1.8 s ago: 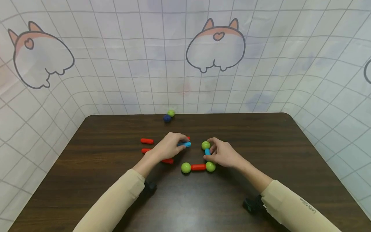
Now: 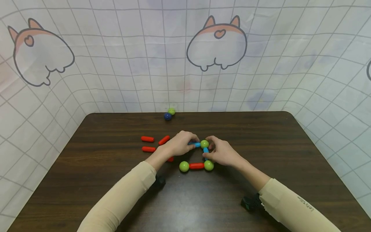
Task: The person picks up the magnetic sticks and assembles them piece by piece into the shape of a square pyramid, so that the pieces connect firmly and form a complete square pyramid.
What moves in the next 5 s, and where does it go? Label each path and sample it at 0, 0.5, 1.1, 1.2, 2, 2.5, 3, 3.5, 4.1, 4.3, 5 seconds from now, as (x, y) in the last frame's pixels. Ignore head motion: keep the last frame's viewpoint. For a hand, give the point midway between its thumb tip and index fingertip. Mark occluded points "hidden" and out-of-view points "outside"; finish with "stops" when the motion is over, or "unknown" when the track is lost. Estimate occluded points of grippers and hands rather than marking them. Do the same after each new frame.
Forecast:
green magnetic ball: (172, 111) (172, 111) (172, 111) (172, 111) (172, 111) (172, 111) (178, 115) (178, 114) (179, 117) (181, 116) (182, 121)
left hand: (197, 144) (191, 140) (175, 127) (172, 124) (171, 115) (173, 114) (176, 115) (179, 114) (181, 116) (182, 116) (183, 121)

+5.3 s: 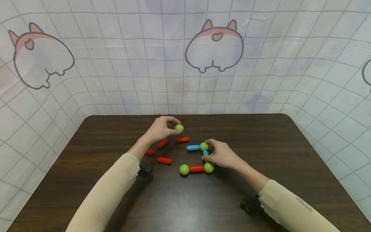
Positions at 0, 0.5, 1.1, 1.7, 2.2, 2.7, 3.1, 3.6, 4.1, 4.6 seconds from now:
light blue magnetic stick: (193, 148) (193, 148) (193, 148) (194, 149) (196, 149) (198, 150) stops
light blue magnetic stick: (206, 155) (206, 155) (206, 155) (207, 159) (207, 160) (208, 163) (208, 164) (205, 167) stops
red magnetic stick: (197, 169) (197, 169) (197, 169) (196, 170) (195, 171) (195, 172) (193, 171) (187, 169) stops
red magnetic stick: (165, 160) (165, 160) (165, 160) (165, 160) (165, 160) (166, 160) (168, 159) (172, 151) (179, 148) (183, 151)
green magnetic ball: (179, 128) (179, 140) (183, 149) (183, 149) (184, 148) (187, 148) (189, 148) stops
green magnetic ball: (184, 170) (184, 170) (184, 170) (183, 170) (183, 169) (183, 169) (181, 167) (178, 162) stops
green magnetic ball: (209, 168) (209, 168) (209, 168) (208, 170) (208, 172) (207, 174) (204, 176) (198, 177) stops
green magnetic ball: (204, 147) (204, 147) (204, 147) (205, 148) (207, 149) (209, 152) (211, 154) (211, 157) stops
left hand: (181, 128) (180, 140) (184, 148) (184, 147) (177, 150) (169, 157) (169, 158) (174, 151) (180, 147) (184, 148)
right hand: (202, 148) (203, 149) (203, 149) (201, 146) (203, 147) (205, 149) (207, 152) (207, 156) stops

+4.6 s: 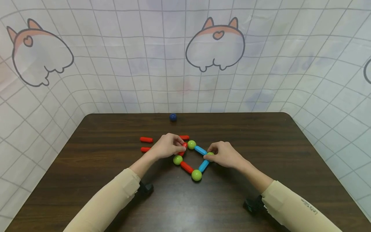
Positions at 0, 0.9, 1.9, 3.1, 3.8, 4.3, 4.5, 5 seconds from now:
light blue magnetic stick: (201, 150) (201, 151) (201, 151) (206, 156) stops
light blue magnetic stick: (203, 166) (201, 166) (199, 167) (195, 167) stops
red magnetic stick: (187, 168) (184, 166) (182, 163) (183, 155) stops
red magnetic stick: (183, 150) (186, 150) (186, 148) (194, 146) stops
green magnetic ball: (191, 145) (193, 144) (195, 143) (205, 145) stops
green magnetic ball: (178, 160) (176, 157) (176, 153) (183, 146) stops
green magnetic ball: (197, 175) (192, 174) (188, 172) (182, 167) stops
green magnetic ball: (210, 156) (210, 159) (209, 162) (207, 167) stops
left hand: (184, 147) (188, 147) (179, 149) (179, 133) (183, 134) (184, 131) (184, 131) (183, 134)
right hand: (205, 155) (205, 156) (202, 152) (202, 144) stops

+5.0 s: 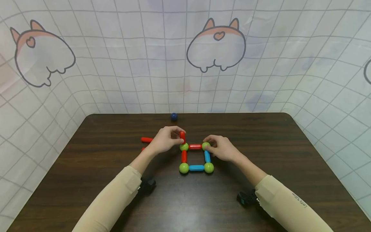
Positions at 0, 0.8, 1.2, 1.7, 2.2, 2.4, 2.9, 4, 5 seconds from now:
light blue magnetic stick: (208, 157) (208, 157) (208, 157) (207, 158) (205, 159) (203, 162) (197, 167) stops
light blue magnetic stick: (197, 168) (197, 168) (197, 168) (196, 168) (189, 164) (186, 163) (182, 158) (187, 158) (187, 158)
red magnetic stick: (184, 157) (184, 157) (184, 157) (184, 156) (185, 150) (185, 148) (190, 147) (197, 148) (197, 148)
red magnetic stick: (195, 147) (195, 147) (195, 147) (197, 147) (200, 146) (200, 147) (204, 154) (209, 156) (209, 156)
red magnetic stick: (183, 137) (184, 139) (184, 139) (185, 138) (190, 133) (193, 134) (202, 137) (209, 140) (209, 140)
red magnetic stick: hidden hidden hidden hidden hidden hidden hidden (166, 143) (180, 139)
green magnetic ball: (206, 146) (206, 146) (206, 146) (207, 147) (209, 150) (210, 155) (209, 164) (212, 168) (212, 168)
green magnetic ball: (184, 147) (184, 147) (184, 147) (186, 146) (190, 141) (192, 142) (201, 145) (207, 147) (207, 147)
green magnetic ball: (184, 168) (184, 168) (184, 168) (183, 167) (178, 159) (177, 157) (180, 149) (185, 148) (185, 148)
green magnetic ball: (209, 168) (209, 168) (209, 168) (208, 169) (199, 169) (196, 171) (185, 170) stops
left hand: (184, 136) (185, 138) (186, 138) (183, 140) (181, 151) (181, 151) (184, 145) (169, 142) (182, 138)

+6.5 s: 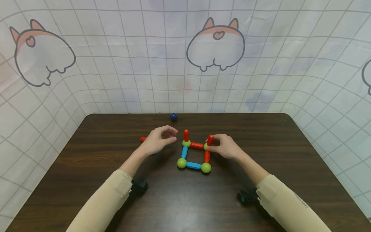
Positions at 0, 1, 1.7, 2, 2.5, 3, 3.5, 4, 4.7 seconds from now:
light blue magnetic stick: (194, 166) (181, 156) (180, 156) (180, 156) (182, 153) stops
light blue magnetic stick: (184, 153) (185, 142) (187, 143) (187, 143) (192, 143) stops
red magnetic stick: (197, 146) (199, 145) (201, 149) (201, 149) (204, 151) stops
red magnetic stick: (207, 157) (198, 159) (196, 163) stops
red magnetic stick: (210, 140) (209, 146) (209, 152) (208, 153) (208, 157) stops
red magnetic stick: (186, 135) (194, 129) (199, 132) (199, 133) (205, 135) stops
red magnetic stick: (146, 141) (146, 141) (146, 141) (146, 141) (149, 146) (149, 144) (156, 140) (168, 134) (180, 134)
green magnetic ball: (206, 168) (189, 165) (185, 166) (184, 166) (182, 164) stops
green magnetic ball: (207, 146) (206, 152) (206, 158) (206, 159) (206, 163) stops
green magnetic ball: (186, 144) (193, 137) (197, 140) (197, 140) (203, 143) stops
green magnetic ball: (181, 163) (175, 147) (176, 146) (176, 146) (181, 143) stops
left hand: (177, 135) (170, 134) (165, 136) (163, 138) (155, 146) (154, 145) (160, 142) (172, 134) (182, 132)

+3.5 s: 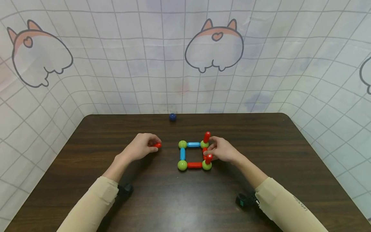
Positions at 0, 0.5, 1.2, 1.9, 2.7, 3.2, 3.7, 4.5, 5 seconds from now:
light blue magnetic stick: (183, 154) (183, 154) (183, 154) (183, 154) (187, 153) (189, 149) (190, 149) (190, 149) (196, 146)
light blue magnetic stick: (194, 144) (194, 144) (194, 144) (194, 144) (199, 145) (205, 148) (206, 149) (205, 152) (209, 154)
red magnetic stick: (205, 152) (205, 152) (205, 152) (205, 152) (209, 154) (208, 161) (207, 164) (203, 167) (201, 166)
red magnetic stick: (195, 166) (195, 166) (195, 166) (195, 166) (195, 165) (190, 162) (189, 163) (186, 163) (186, 156)
red magnetic stick: (209, 159) (209, 159) (209, 159) (209, 159) (209, 161) (200, 164) (197, 166) (192, 167) (187, 162)
red magnetic stick: (207, 137) (207, 137) (207, 137) (207, 137) (212, 140) (217, 147) (217, 151) (215, 155) (215, 159)
red magnetic stick: (157, 146) (169, 138) (181, 138) (182, 137) (188, 136) (197, 134) (198, 134) (200, 136) (208, 137)
green magnetic ball: (182, 165) (182, 165) (182, 165) (182, 165) (183, 163) (182, 156) (181, 155) (180, 154) (185, 148)
green magnetic ball: (206, 166) (206, 166) (206, 166) (206, 166) (208, 167) (200, 170) (197, 172) (193, 173) (188, 168)
green magnetic ball: (205, 144) (205, 144) (205, 144) (205, 144) (209, 147) (213, 153) (214, 157) (213, 160) (213, 165)
green magnetic ball: (183, 145) (183, 145) (183, 145) (183, 145) (189, 144) (196, 142) (198, 142) (199, 144) (207, 145)
left hand: (160, 145) (172, 138) (182, 135) (182, 135) (177, 138) (176, 140) (174, 140) (171, 139) (161, 140)
right hand: (205, 146) (205, 145) (205, 145) (204, 145) (206, 145) (211, 151) (215, 148) (204, 146) (207, 146)

